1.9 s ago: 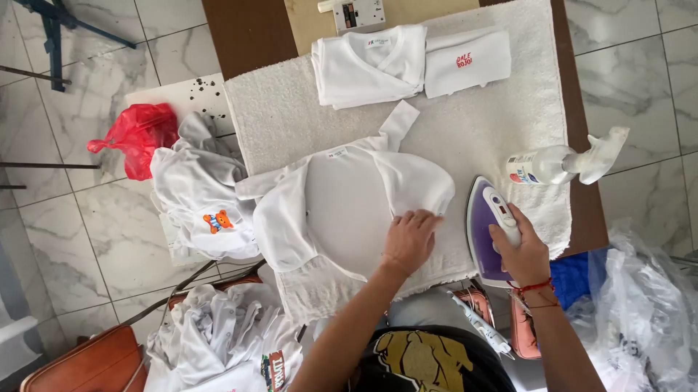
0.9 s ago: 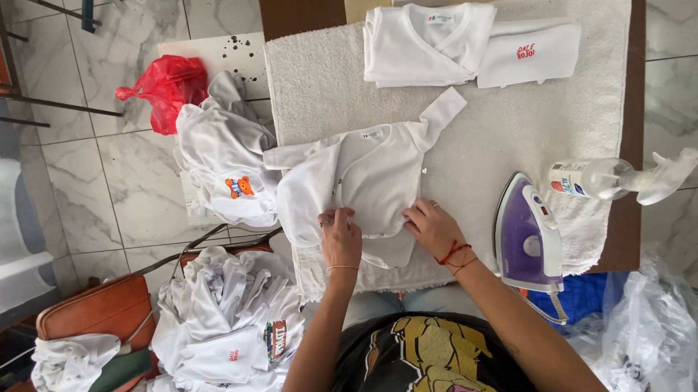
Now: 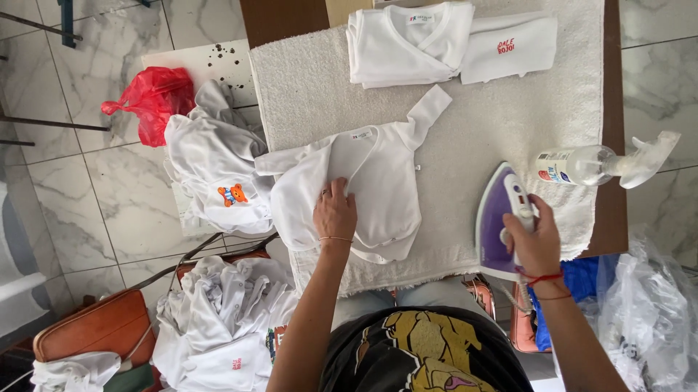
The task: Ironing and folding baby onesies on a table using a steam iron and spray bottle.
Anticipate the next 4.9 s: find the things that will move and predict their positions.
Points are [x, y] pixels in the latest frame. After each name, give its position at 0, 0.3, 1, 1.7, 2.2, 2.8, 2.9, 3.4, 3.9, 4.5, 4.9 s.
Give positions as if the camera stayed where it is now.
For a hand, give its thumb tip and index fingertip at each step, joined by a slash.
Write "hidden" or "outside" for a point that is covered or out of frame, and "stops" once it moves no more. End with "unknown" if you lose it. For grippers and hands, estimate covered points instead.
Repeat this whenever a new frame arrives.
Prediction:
purple and white steam iron: [505, 223] [390, 212] [377, 177] [385, 203] [360, 211] [379, 178] [379, 179] [378, 205] [384, 210] [525, 236] [524, 239]
white baby onesie with teddy bear print: [354, 191] [347, 190] [340, 188] [339, 191] [334, 191] [341, 189] [342, 191] [344, 188] [347, 192] [352, 191] [371, 194]
left hand: [350, 196]/[343, 184] [343, 190]/[335, 190] [338, 189]/[333, 190] [282, 215]/[283, 218] [291, 240]/[290, 242] [293, 237]/[291, 239] [293, 237]/[292, 239] [294, 238]/[293, 240] [299, 238]/[295, 239] [378, 205]/[371, 205] [389, 198]/[393, 192]
right hand: [508, 217]/[532, 197] [390, 208]/[407, 182] [375, 166]/[394, 145] [380, 197]/[393, 172] [363, 201]/[383, 184] [381, 166]/[398, 149] [378, 167]/[396, 147] [376, 194]/[390, 170] [374, 201]/[387, 174] [535, 227]/[544, 206] [604, 192]/[605, 225]

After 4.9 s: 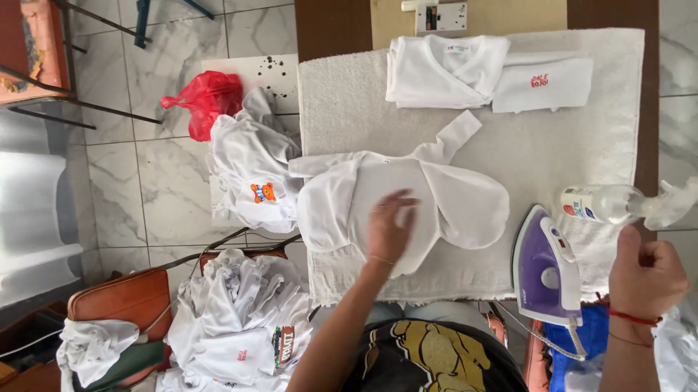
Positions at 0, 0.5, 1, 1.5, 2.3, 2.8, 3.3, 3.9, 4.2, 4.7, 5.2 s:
white baby onesie with teddy bear print: [395, 204] [388, 205] [423, 213] [485, 201] [370, 202] [364, 203] [364, 203] [363, 200] [364, 199] [361, 201] [366, 202]
clear plastic spray bottle: [617, 205] [617, 205] [617, 205] [617, 205] [617, 205] [618, 204] [557, 286] [564, 194] [569, 143] [566, 135] [566, 135]
left hand: [411, 209]/[416, 204] [308, 208]/[307, 213] [389, 204]/[389, 200] [455, 192]/[448, 184] [367, 263]/[374, 264] [389, 286]/[388, 285] [345, 276]/[346, 271] [372, 266]/[369, 267] [392, 279]/[387, 276] [389, 275]/[394, 273] [392, 280]/[387, 277]
right hand: [631, 231]/[630, 264] [322, 277]/[330, 222] [435, 232]/[427, 225] [517, 190]/[525, 210] [459, 276]/[454, 272] [609, 187]/[665, 186] [506, 272]/[495, 265] [541, 188]/[557, 167] [548, 138]/[599, 129] [452, 239]/[424, 261] [448, 234]/[455, 237]

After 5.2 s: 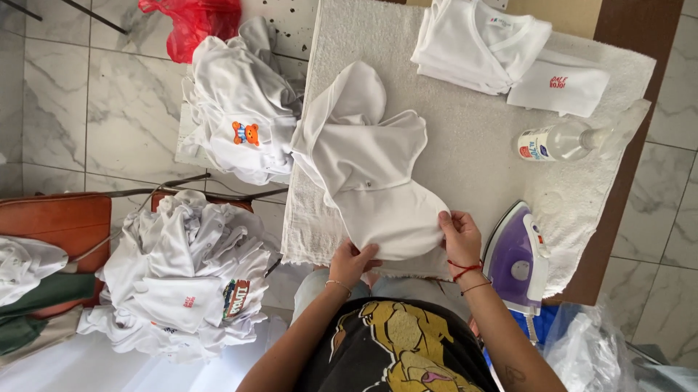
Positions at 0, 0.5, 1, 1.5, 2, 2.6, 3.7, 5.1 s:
purple and white steam iron: [517, 261] [517, 261] [517, 261] [517, 261] [517, 261] [439, 237] [384, 221] [393, 239]
left hand: [376, 246]/[369, 243] [379, 260]/[370, 246] [370, 259]/[359, 257] [377, 259]/[364, 261] [361, 239]/[352, 248] [331, 207]/[322, 205] [307, 200]/[305, 200] [366, 267]/[363, 267]
right hand: [440, 211]/[444, 216] [429, 228]/[428, 217] [433, 237]/[432, 213] [413, 248]/[415, 228] [517, 248]/[555, 248] [425, 241]/[426, 215] [364, 232]/[361, 204] [375, 256]/[368, 228]

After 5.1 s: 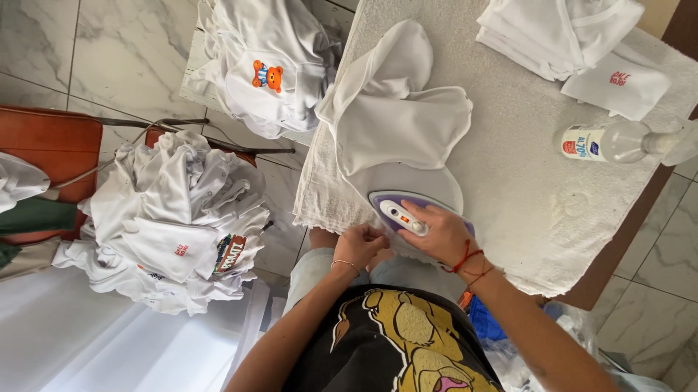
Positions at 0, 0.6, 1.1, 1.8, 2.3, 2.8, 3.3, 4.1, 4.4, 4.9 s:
purple and white steam iron: [414, 218] [411, 221] [435, 190] [396, 208] [417, 213] [428, 218] [433, 230] [517, 234] [462, 216] [451, 228]
white baby onesie with teddy bear print: [395, 133] [402, 130] [401, 129] [398, 129] [398, 129] [399, 131] [399, 135] [403, 136] [409, 131] [410, 149]
left hand: [386, 241]/[381, 242] [338, 206]/[335, 208] [372, 212]/[379, 203] [324, 205]/[326, 203] [329, 212]/[332, 209] [359, 200]/[349, 197] [358, 196]/[349, 197] [362, 190]/[349, 193] [356, 162]/[342, 172] [339, 151]/[330, 169]
right hand: [401, 232]/[399, 201] [393, 233]/[395, 205] [417, 202]/[418, 172] [379, 230]/[368, 201] [401, 233]/[391, 208] [412, 247]/[396, 222] [414, 251]/[401, 222] [501, 229]/[529, 206] [467, 209]/[484, 212] [468, 228]/[466, 245]

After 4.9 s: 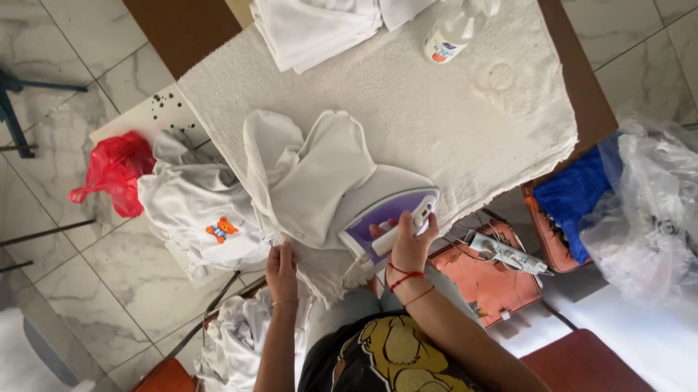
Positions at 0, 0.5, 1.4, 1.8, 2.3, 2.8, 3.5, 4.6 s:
purple and white steam iron: [390, 224] [386, 197] [414, 195] [452, 151] [502, 113] stops
white baby onesie with teddy bear print: [325, 187] [322, 189] [324, 186] [330, 188] [326, 192] [327, 315] [392, 249] [337, 204]
left hand: [285, 240]/[294, 256] [284, 240]/[292, 255] [291, 238]/[299, 250] [308, 244]/[310, 255] [310, 252]/[312, 257] [298, 306]/[281, 334] [295, 261]/[268, 260] [359, 223]/[355, 215]
right hand: [409, 205]/[431, 208] [395, 181]/[415, 171] [432, 176]/[448, 167] [454, 138]/[466, 115] [471, 117]/[475, 77] [342, 251]/[332, 247] [444, 174]/[456, 163] [417, 127]/[426, 102]

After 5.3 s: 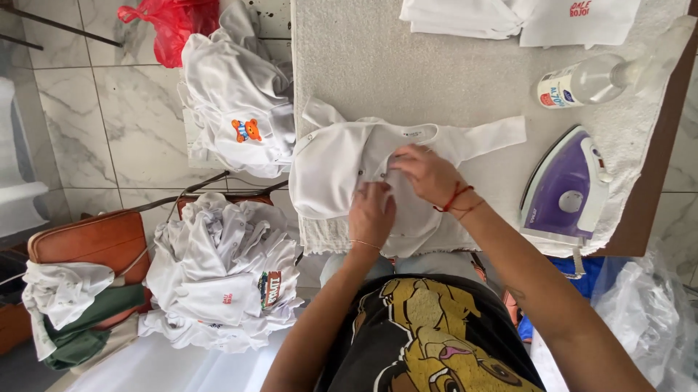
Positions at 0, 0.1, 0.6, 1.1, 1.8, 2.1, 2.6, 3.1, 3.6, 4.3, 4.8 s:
white baby onesie with teddy bear print: [382, 180] [377, 179] [370, 181] [373, 177] [402, 188] [413, 182] [411, 181] [421, 180] [416, 176] stops
left hand: [393, 201]/[389, 192] [377, 196]/[363, 183] [356, 200]/[350, 200] [304, 189]/[288, 183] [385, 227]/[379, 221] [427, 244]/[429, 234] [373, 128]/[361, 119] [414, 151]/[411, 148] [448, 174]/[444, 171] [455, 162]/[455, 167] [458, 158]/[457, 163]
right hand: [407, 167]/[395, 163] [390, 170]/[379, 166] [355, 175]/[365, 172] [359, 168]/[362, 165] [403, 162]/[400, 163] [441, 176]/[442, 180] [441, 191]/[441, 186] [455, 190]/[456, 175] [463, 170]/[460, 165] [469, 179]/[472, 168] [468, 177]/[469, 166]

